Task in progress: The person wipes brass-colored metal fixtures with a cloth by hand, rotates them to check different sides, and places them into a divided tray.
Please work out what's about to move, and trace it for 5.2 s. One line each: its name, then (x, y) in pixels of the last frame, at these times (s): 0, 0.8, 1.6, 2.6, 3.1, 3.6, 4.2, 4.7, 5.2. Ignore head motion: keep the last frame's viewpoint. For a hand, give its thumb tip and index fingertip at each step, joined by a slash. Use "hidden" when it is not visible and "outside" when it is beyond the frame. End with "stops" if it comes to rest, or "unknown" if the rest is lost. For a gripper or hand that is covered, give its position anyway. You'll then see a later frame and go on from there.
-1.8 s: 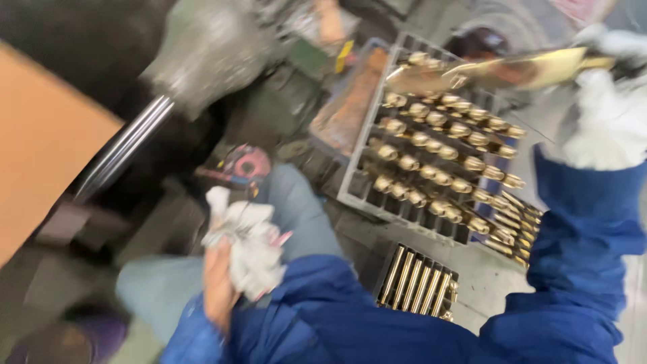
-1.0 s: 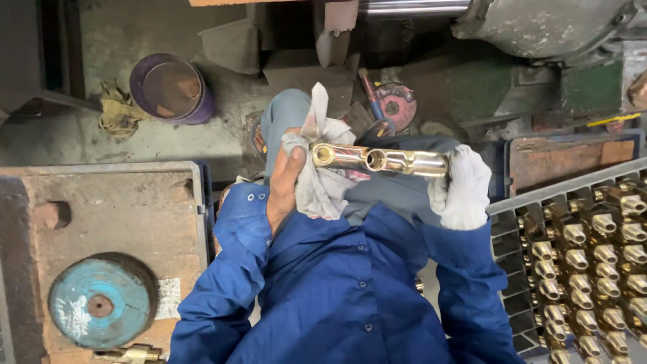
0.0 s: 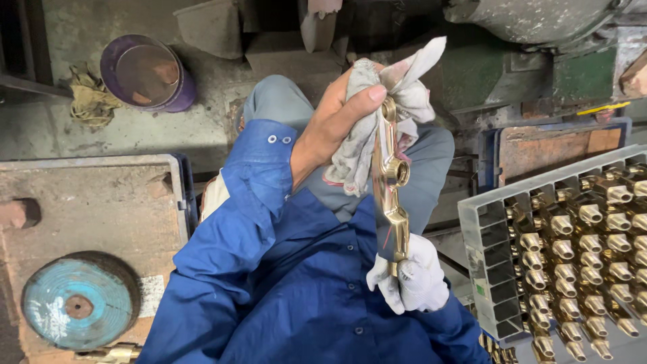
brass faucet fixture: (390, 182) (379, 190) (332, 84) (328, 69) (323, 70) (342, 146) (392, 140) (322, 107) (308, 68)
white cloth rag: (374, 116) (403, 116) (307, 100) (313, 95) (306, 95) (295, 114) (323, 181) (297, 129) (300, 101)
left hand: (373, 98)/(404, 77) (368, 97)/(398, 76) (281, 55)/(290, 51) (283, 56)/(292, 52) (280, 57)/(292, 56) (281, 90)/(290, 81) (308, 200)/(305, 157) (295, 114)/(282, 113) (287, 67)/(276, 71)
right hand: (406, 259)/(384, 272) (355, 273)/(368, 271) (364, 99)/(368, 90) (350, 72)/(355, 62) (356, 66)/(359, 63) (398, 185)/(376, 167) (489, 138)/(448, 90) (369, 81)/(350, 84) (340, 42)/(330, 57)

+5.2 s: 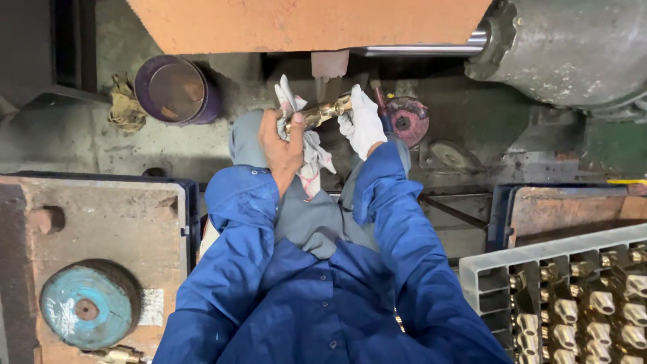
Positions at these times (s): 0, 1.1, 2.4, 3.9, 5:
brass faucet fixture: (321, 113) (322, 113) (347, 267) (338, 278) (283, 188)
white cloth rag: (307, 150) (311, 141) (301, 294) (319, 309) (282, 243)
left hand: (298, 117)/(287, 118) (288, 111)/(286, 121) (329, 321)/(286, 295) (355, 351)/(308, 307) (245, 221)/(241, 214)
right hand: (358, 88)/(347, 100) (359, 86)/(355, 94) (404, 232)/(359, 186) (347, 236)/(303, 209) outside

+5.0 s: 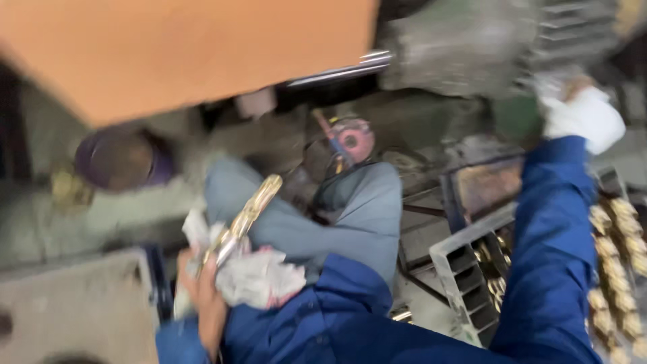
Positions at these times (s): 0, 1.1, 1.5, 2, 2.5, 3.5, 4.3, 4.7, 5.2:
brass faucet fixture: (245, 219) (260, 162) (255, 162) (261, 193) (312, 191) (300, 167) (288, 136) stops
white cloth rag: (253, 273) (263, 202) (257, 202) (249, 234) (307, 233) (282, 201) (285, 163) (286, 164) (288, 167)
brown polishing compound bar: (577, 88) (302, 162) (292, 156) (600, 76) (574, 112) stops
left hand: (211, 257)/(206, 253) (242, 172)/(241, 170) (234, 174)/(232, 169) (219, 209)/(222, 203) (293, 247)/(275, 228) (259, 165)/(262, 172) (249, 140)/(257, 147) stops
right hand: (542, 100)/(579, 107) (297, 170)/(301, 150) (291, 172)/(300, 140) (574, 87)/(644, 68) (334, 191)/(328, 164) (323, 163)/(316, 151) (311, 123)/(313, 123) (313, 127)/(317, 126) (313, 132)/(315, 127)

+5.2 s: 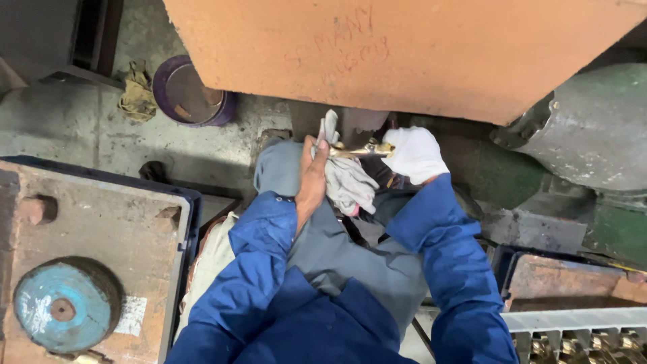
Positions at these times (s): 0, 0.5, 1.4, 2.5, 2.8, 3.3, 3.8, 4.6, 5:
brass faucet fixture: (362, 151) (360, 151) (373, 156) (368, 153) (367, 152) (363, 196) (353, 285) (377, 229) (378, 166)
white cloth rag: (347, 179) (345, 180) (359, 178) (355, 179) (356, 180) (333, 181) (351, 238) (337, 226) (352, 187)
left hand: (323, 141)/(324, 144) (322, 142)/(324, 141) (333, 140)/(344, 136) (334, 141)/(343, 138) (334, 143)/(341, 142) (337, 141)/(344, 144) (371, 208)/(377, 210) (346, 182)/(345, 190) (342, 141)/(347, 151)
right hand: (386, 151)/(389, 146) (382, 151)/(387, 149) (391, 175)/(400, 156) (380, 172)/(387, 162) (378, 170)/(386, 161) (357, 261)/(365, 230) (313, 355)/(332, 300) (389, 266)/(395, 225) (411, 172)/(407, 160)

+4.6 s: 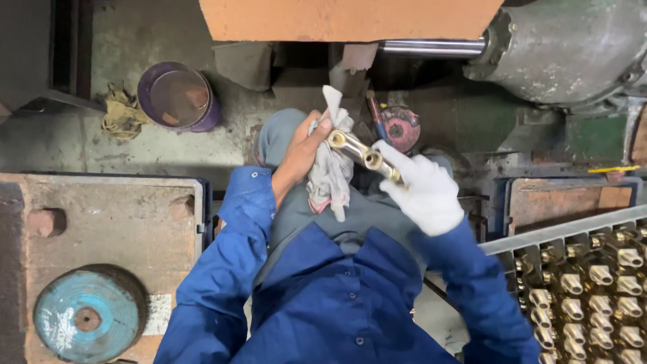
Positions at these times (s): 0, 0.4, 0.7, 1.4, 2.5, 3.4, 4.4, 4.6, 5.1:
brass faucet fixture: (367, 157) (358, 112) (355, 104) (349, 105) (349, 134) (331, 125) (356, 191) (361, 179) (338, 129)
white cloth rag: (331, 167) (338, 144) (345, 136) (338, 138) (334, 138) (330, 139) (347, 154) (350, 152) (340, 129)
left hand: (330, 121)/(331, 132) (320, 102)/(326, 112) (317, 98)/(327, 104) (307, 102)/(317, 102) (320, 88)/(349, 100) (302, 105)/(323, 121) (337, 125)/(353, 132) (337, 120)/(358, 118) (314, 94)/(347, 108)
right hand: (386, 187)/(382, 144) (387, 102)/(382, 93) (388, 91)/(391, 92) (369, 100)/(368, 93) (348, 176)/(334, 156) (330, 124)/(328, 135) (359, 256)/(359, 201) (360, 240)/(346, 210) (326, 140)/(338, 153)

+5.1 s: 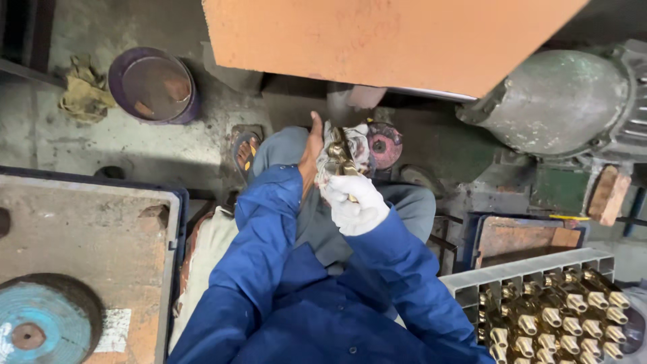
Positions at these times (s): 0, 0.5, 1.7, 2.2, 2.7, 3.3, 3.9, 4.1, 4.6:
brass faucet fixture: (342, 160) (338, 146) (401, 258) (405, 278) (427, 256) (468, 232) (442, 256) (427, 261) (430, 261)
white cloth rag: (339, 152) (341, 152) (243, 219) (308, 226) (292, 216) (335, 254) (337, 225) (317, 223) (310, 213)
left hand: (316, 113)/(348, 131) (312, 114)/(330, 133) (222, 212)/(242, 189) (277, 219)/(311, 202) (283, 206)/(302, 197) (328, 246)/(337, 222) (333, 239)/(322, 210) (324, 230)/(323, 203) (328, 234)/(326, 224)
right hand: (335, 180)/(347, 196) (327, 145)/(335, 160) (397, 325)/(391, 325) outside/(393, 363) (407, 354)/(400, 345) (373, 273)/(410, 235) (542, 298)/(518, 236) (503, 287)/(501, 229) (511, 297)/(526, 255)

